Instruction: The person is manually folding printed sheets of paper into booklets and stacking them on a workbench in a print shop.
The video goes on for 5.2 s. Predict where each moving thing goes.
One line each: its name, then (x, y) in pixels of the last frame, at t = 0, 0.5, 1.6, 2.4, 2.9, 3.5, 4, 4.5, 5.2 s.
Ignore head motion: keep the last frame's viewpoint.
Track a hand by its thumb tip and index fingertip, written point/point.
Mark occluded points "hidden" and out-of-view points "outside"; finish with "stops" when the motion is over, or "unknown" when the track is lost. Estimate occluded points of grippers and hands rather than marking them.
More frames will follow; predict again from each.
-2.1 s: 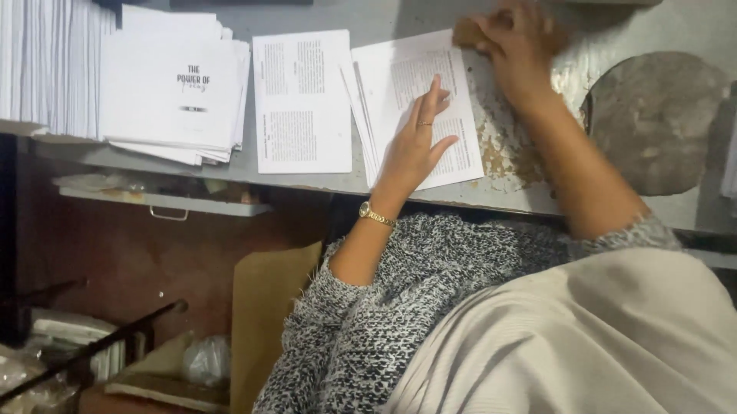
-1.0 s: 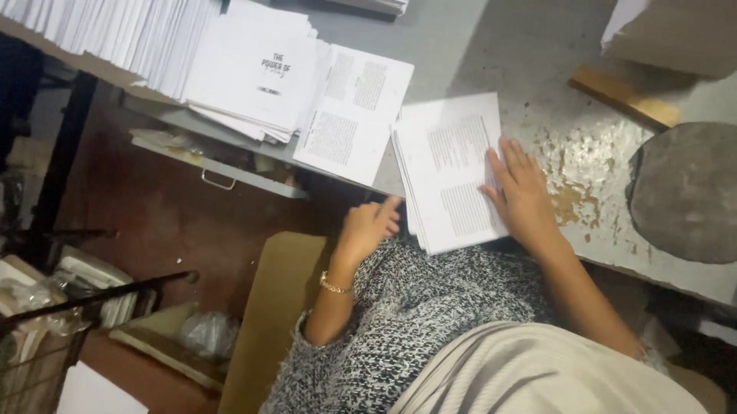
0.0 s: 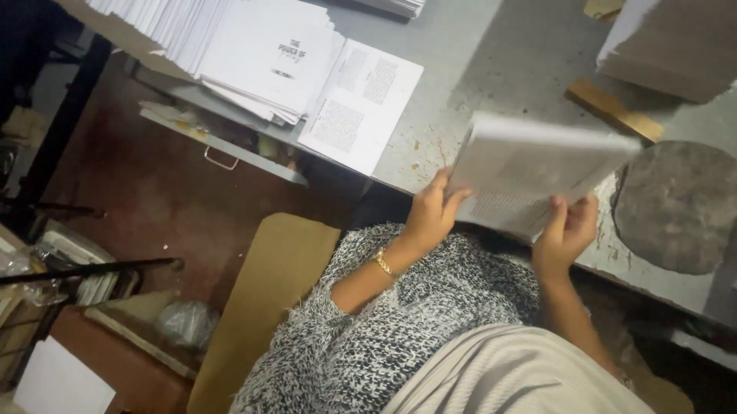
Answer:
stack of folded printed sheets: (536, 175) (500, 154) (571, 115) stops
folded sheet with umbrella illustration: (360, 107) (366, 107) (479, 148) (473, 154) (481, 157) (530, 168) (501, 155) (489, 162) (463, 175)
left hand: (480, 193)/(462, 173) (348, 140)/(309, 127) (485, 213)/(500, 199) (477, 100)/(471, 76) (484, 143)/(498, 129) (534, 188)/(539, 163) (514, 164)/(514, 137) (414, 182)/(410, 189) (418, 166)/(424, 168)
right hand: (558, 194)/(565, 187) (524, 172)/(524, 159) (540, 171)/(585, 147) (502, 177)/(579, 138) (508, 177)/(581, 140) (557, 226)/(575, 217) (504, 196)/(507, 174) (508, 196)/(513, 176) (488, 213)/(478, 188)

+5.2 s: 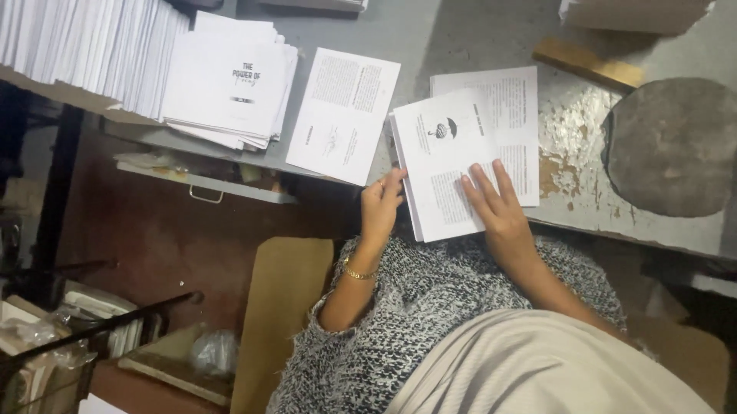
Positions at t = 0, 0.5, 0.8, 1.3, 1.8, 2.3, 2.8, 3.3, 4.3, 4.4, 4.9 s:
folded sheet with umbrella illustration: (449, 164) (447, 161) (457, 166) (458, 187) (456, 190) (453, 190) (452, 191) (470, 141) (475, 138) (477, 132) (473, 128)
left hand: (398, 171)/(406, 170) (414, 180)/(400, 174) (421, 183)/(406, 174) (408, 192)/(399, 185) (399, 193)/(395, 188) (396, 195)/(390, 189) (396, 196)/(390, 188) (425, 154)/(411, 144) (434, 149)/(419, 138) (434, 143)/(417, 131) (430, 136)/(411, 117)
right hand: (478, 205)/(462, 183) (507, 189)/(528, 156) (499, 190)/(517, 170) (510, 196)/(517, 188) (519, 211)/(519, 204) (523, 217)/(527, 208) (521, 220)/(524, 210) (527, 149)/(529, 144) (523, 143)/(528, 142) (529, 137)/(533, 135) (519, 127)/(527, 125)

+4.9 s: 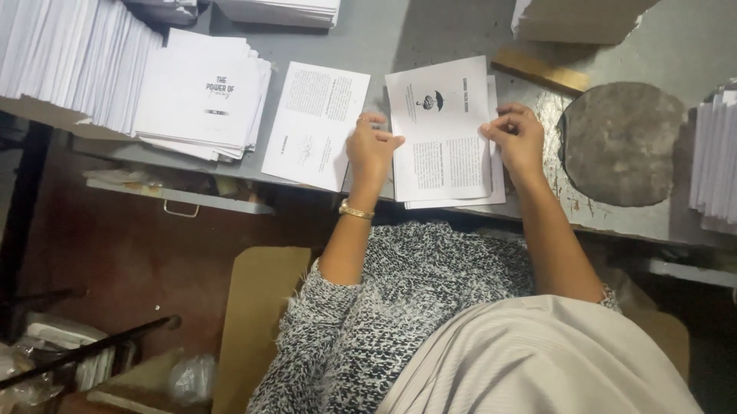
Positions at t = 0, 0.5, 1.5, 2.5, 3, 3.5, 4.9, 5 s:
wooden folding block: (540, 71) (540, 71) (511, 118) (518, 67) (530, 67) stops
stack of folded printed sheets: (494, 167) (494, 167) (494, 167) (486, 144) (451, 142) (442, 192) (454, 142) (455, 142)
folded sheet with umbrella illustration: (440, 130) (439, 129) (440, 126) (439, 129) (441, 134) (438, 191) (453, 139) (454, 139)
left hand: (400, 139)/(382, 122) (459, 151)/(480, 135) (474, 160)/(458, 97) (472, 161)/(452, 97) (416, 147)/(422, 160) (416, 213)/(405, 225) (313, 164)/(260, 153) (320, 169)/(264, 159)
right hand: (483, 128)/(490, 126) (479, 129)/(490, 125) (493, 127)/(479, 110) (500, 72)/(482, 46) (466, 145)/(486, 105) (466, 202)/(495, 155) (475, 158)/(477, 136) (475, 158)/(479, 135)

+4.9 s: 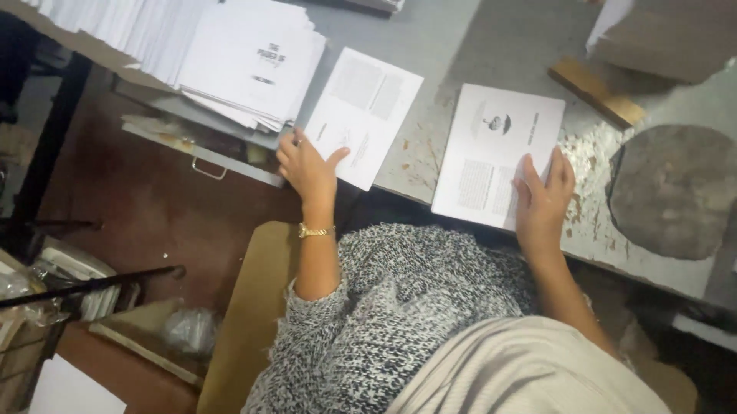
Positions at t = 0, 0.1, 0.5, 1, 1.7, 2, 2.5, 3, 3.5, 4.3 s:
stack of folded printed sheets: (499, 158) (499, 158) (505, 160) (537, 144) (544, 146) (520, 154) (448, 201) (511, 214) (490, 158) (484, 184)
folded sheet with umbrella illustration: (499, 155) (499, 156) (504, 158) hidden hidden hidden hidden hidden hidden (486, 181)
folded title-page sheet: (359, 118) (363, 125) (416, 104) (484, 168) (487, 167) (484, 169) (445, 202) (503, 220) (484, 162) (645, 202)
left hand: (349, 153)/(298, 132) (354, 160)/(301, 139) (405, 149)/(396, 147) (518, 262)/(524, 211) (482, 141)/(464, 82) (442, 163)/(425, 189) (431, 215)/(417, 209) (468, 209)/(459, 181) (446, 188)/(439, 180) (446, 198)/(451, 196)
right hand: (517, 179)/(525, 158) (518, 179)/(527, 157) (553, 172)/(570, 152) (527, 181)/(590, 143) (527, 183)/(598, 141) (527, 183)/(573, 145) (488, 200)/(518, 165) (570, 214)/(556, 192) (536, 189)/(553, 169) (638, 179)/(632, 155)

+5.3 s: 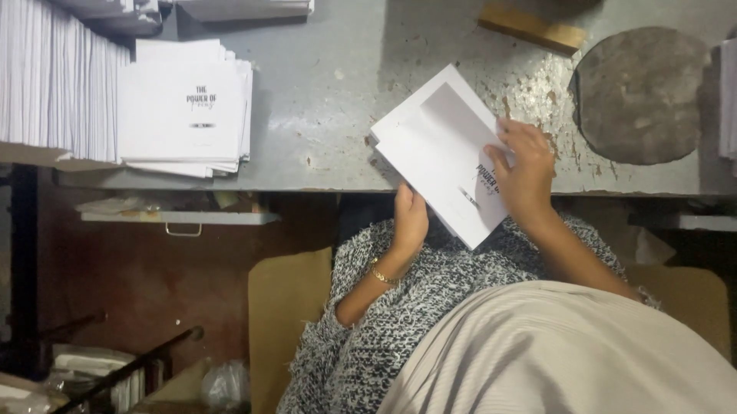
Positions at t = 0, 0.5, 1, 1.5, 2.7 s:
stack of folded printed sheets: (449, 155) (458, 151) (451, 158) (458, 150) (499, 131)
folded title-page sheet: (451, 158) (667, 137) (453, 158) (638, 113) (519, 125)
left hand: (420, 187)/(424, 183) (419, 174)/(421, 166) (418, 180)/(421, 175) (423, 178)/(429, 171) (426, 176)/(429, 168)
right hand: (489, 148)/(498, 141) (561, 132)/(573, 83) (489, 152)/(502, 132) (584, 119)/(575, 89) (556, 128)/(576, 86)

